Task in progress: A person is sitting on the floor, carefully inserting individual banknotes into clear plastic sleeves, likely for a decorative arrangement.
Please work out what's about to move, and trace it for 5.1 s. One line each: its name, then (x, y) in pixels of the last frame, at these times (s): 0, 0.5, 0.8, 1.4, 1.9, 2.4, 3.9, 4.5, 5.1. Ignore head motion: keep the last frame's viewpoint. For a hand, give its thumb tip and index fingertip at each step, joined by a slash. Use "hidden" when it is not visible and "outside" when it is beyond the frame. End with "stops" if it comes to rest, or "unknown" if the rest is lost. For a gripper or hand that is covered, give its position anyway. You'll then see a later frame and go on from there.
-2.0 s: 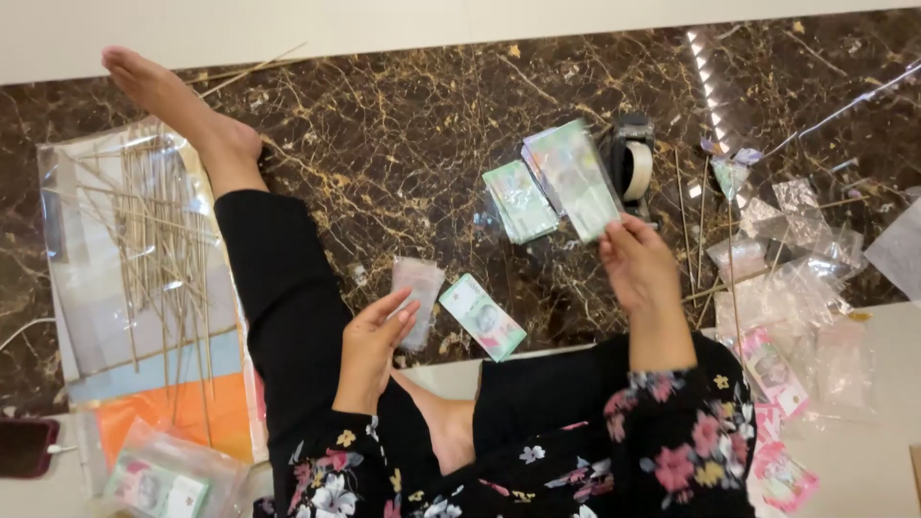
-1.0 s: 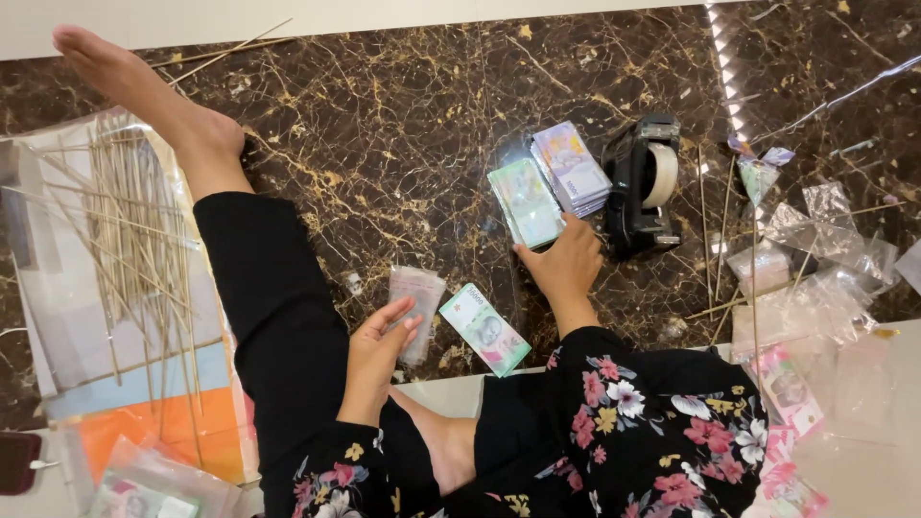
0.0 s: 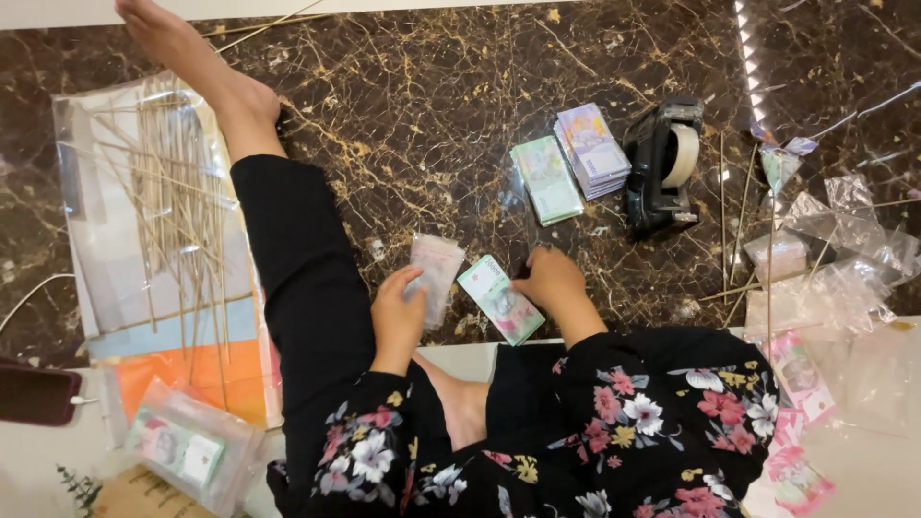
clear plastic sleeve: hidden hidden hidden (438, 265) (438, 267) (466, 285) (482, 252) (472, 263) (414, 273)
left hand: (423, 289)/(420, 269) (449, 308)/(404, 266) (439, 307)/(406, 270) (436, 303)/(429, 309) (437, 292)/(430, 297) (426, 326)/(416, 333) (465, 288)/(469, 256) (486, 309)/(485, 278) (455, 300)/(434, 270)
right hand: (514, 286)/(532, 269) (495, 314)/(522, 272) (495, 310)/(527, 267) (501, 300)/(526, 257) (463, 317)/(447, 302) (504, 267)/(493, 264) (511, 313)/(519, 309) (517, 299)/(530, 277) (518, 282)/(536, 267)

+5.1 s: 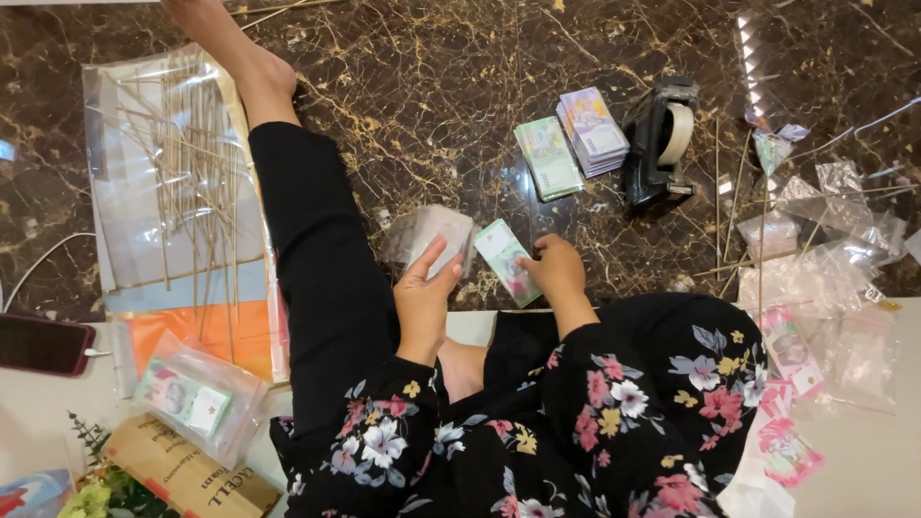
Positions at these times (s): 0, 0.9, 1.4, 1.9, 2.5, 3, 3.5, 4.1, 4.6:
green 20000 banknote: (508, 262) (508, 260) (530, 260) (532, 226) hidden hidden (658, 233) hidden hidden
clear plastic sleeve: (420, 242) (423, 244) (496, 263) (482, 239) (495, 247) (505, 250) (474, 227) (512, 252) (501, 249)
left hand: (458, 268)/(439, 240) (445, 270)/(442, 249) (468, 259)/(491, 264) (479, 248)/(479, 258) (495, 279)/(489, 283) (507, 283)/(504, 285) (514, 283)/(509, 292) (505, 287)/(499, 296) (493, 289)/(487, 294)
right hand: (521, 262)/(539, 249) (538, 260)/(539, 254) (535, 237)/(526, 236) (565, 229)/(542, 229) (583, 241)/(580, 225) (547, 274)/(559, 253) (511, 282)/(524, 276) (571, 249)/(598, 274) (597, 240)/(610, 255)

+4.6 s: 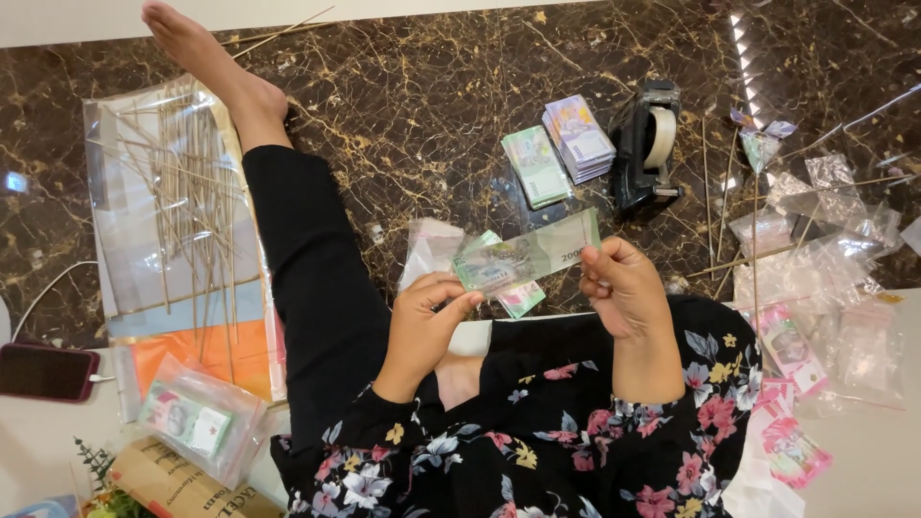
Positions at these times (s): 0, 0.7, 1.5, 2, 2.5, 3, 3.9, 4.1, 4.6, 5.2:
green 20000 banknote: (528, 252) (545, 250) (539, 257) (538, 260) (533, 261) (541, 250) (545, 267) (543, 271) (536, 273) (513, 304)
left hand: (480, 298)/(474, 304) (498, 300)/(494, 306) (502, 298)/(491, 307) (498, 303)/(489, 308) (489, 298)/(482, 305) (491, 295)/(480, 307) (503, 300)/(491, 307) (497, 305)/(485, 312) (493, 305)/(481, 312) (501, 308)/(499, 306)
right hand: (582, 246)/(596, 260) (527, 304)/(537, 250) (546, 258)/(545, 244) (566, 252)/(568, 244) (596, 240)/(597, 236) (676, 232)/(578, 208) (559, 255)/(558, 232) (588, 242)/(577, 232) (607, 228)/(584, 242) (504, 303)/(511, 297)

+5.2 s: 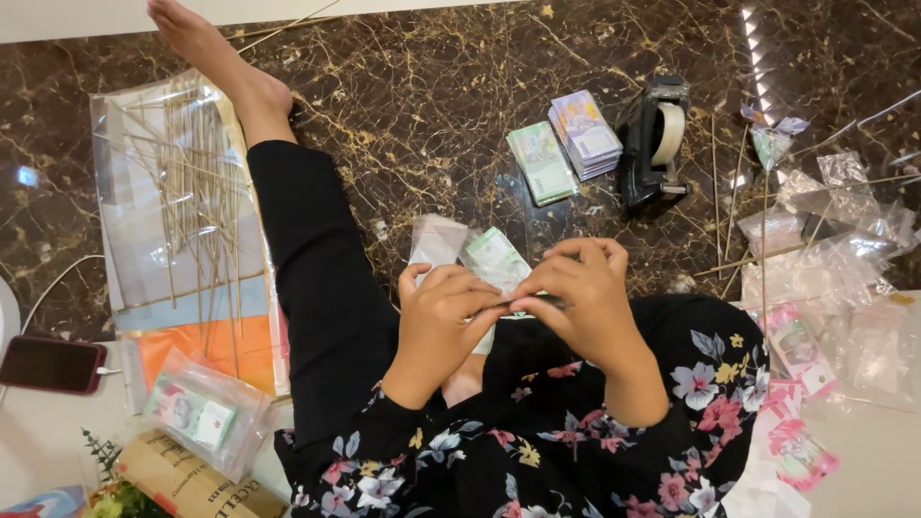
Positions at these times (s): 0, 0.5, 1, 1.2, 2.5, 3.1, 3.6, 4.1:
green 20000 banknote: (518, 302) (510, 311) (511, 312) (510, 308) (511, 309) (498, 301) (523, 262) (551, 261)
clear plastic sleeve: (492, 268) (509, 264) (503, 269) (487, 265) (477, 267) (454, 268) (462, 254) (486, 253)
left hand: (506, 306)/(505, 304) (501, 304)/(500, 309) (504, 300)/(504, 306) (514, 314)/(504, 301) (488, 302)/(483, 300) (456, 294)/(449, 295) (459, 274)/(451, 291) (514, 291)/(502, 286)
right hand: (509, 301)/(517, 295) (511, 304)/(518, 306) (511, 305)/(520, 309) (517, 297)/(520, 304) (523, 299)/(529, 297) (561, 289)/(569, 287) (588, 287)/(549, 248) (520, 272)/(535, 246)

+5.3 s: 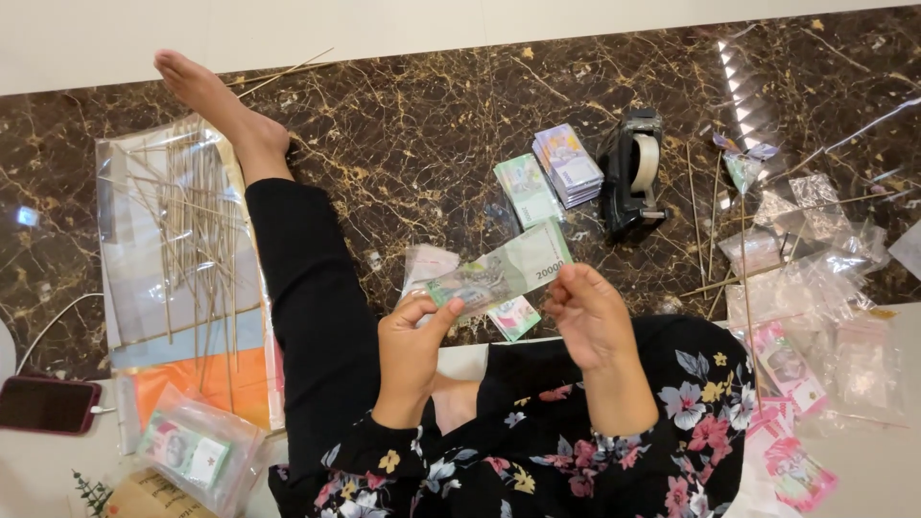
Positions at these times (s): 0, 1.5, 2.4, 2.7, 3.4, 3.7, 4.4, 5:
green 20000 banknote: (499, 272) (530, 274) (506, 301) (500, 303) (495, 316) (493, 318) (503, 312) (503, 307)
clear plastic sleeve: (446, 285) (440, 280) (444, 277) (448, 276) (472, 281) (447, 277) (445, 275) (433, 274)
left hand: (471, 307)/(461, 322) (453, 302)/(451, 299) (474, 304)/(472, 297) (491, 309)/(487, 305) (492, 313)/(492, 313) (493, 325)/(483, 306) (471, 310)/(467, 310) (460, 307)/(458, 302)
right hand: (541, 279)/(544, 269) (561, 275)/(573, 258) (529, 292)/(551, 244) (498, 306)/(502, 292) (496, 307)/(501, 308) (505, 305)/(508, 307) (559, 279)/(560, 279) (546, 301)/(553, 270)

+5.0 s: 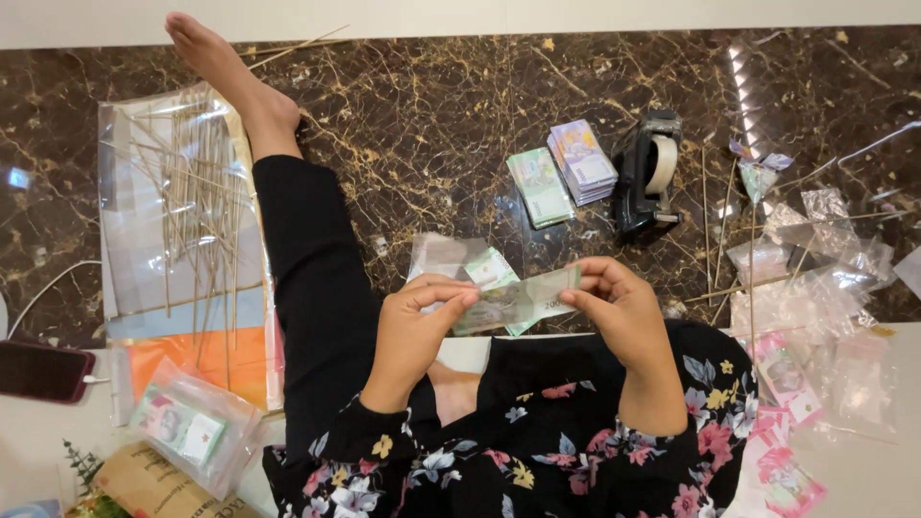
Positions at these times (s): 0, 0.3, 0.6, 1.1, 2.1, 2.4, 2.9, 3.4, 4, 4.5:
green 20000 banknote: (518, 301) (545, 280) (615, 208) (608, 201) (572, 243) (558, 249) (563, 199) (583, 192) (584, 223) (584, 259)
clear plastic sleeve: (450, 263) (438, 270) (438, 269) (481, 269) (505, 214) (508, 232) (513, 242) (515, 213) (503, 246) (481, 233)
left hand: (476, 299)/(474, 293) (450, 288)/(450, 278) (449, 285)/(436, 258) (468, 273)/(468, 258) (487, 212)/(484, 193) (507, 241)/(496, 211) (542, 289)/(512, 228) (536, 281)/(460, 235) (507, 245)/(508, 236) (491, 232)/(496, 225)
right hand: (561, 297)/(569, 267) (592, 281)/(605, 259) (634, 258)/(652, 249) (614, 258)/(629, 249) (589, 290)/(608, 277) (584, 290)/(618, 260) (551, 262)/(579, 222) (547, 263)/(589, 219) (594, 261)/(619, 246) (587, 292)/(603, 274)

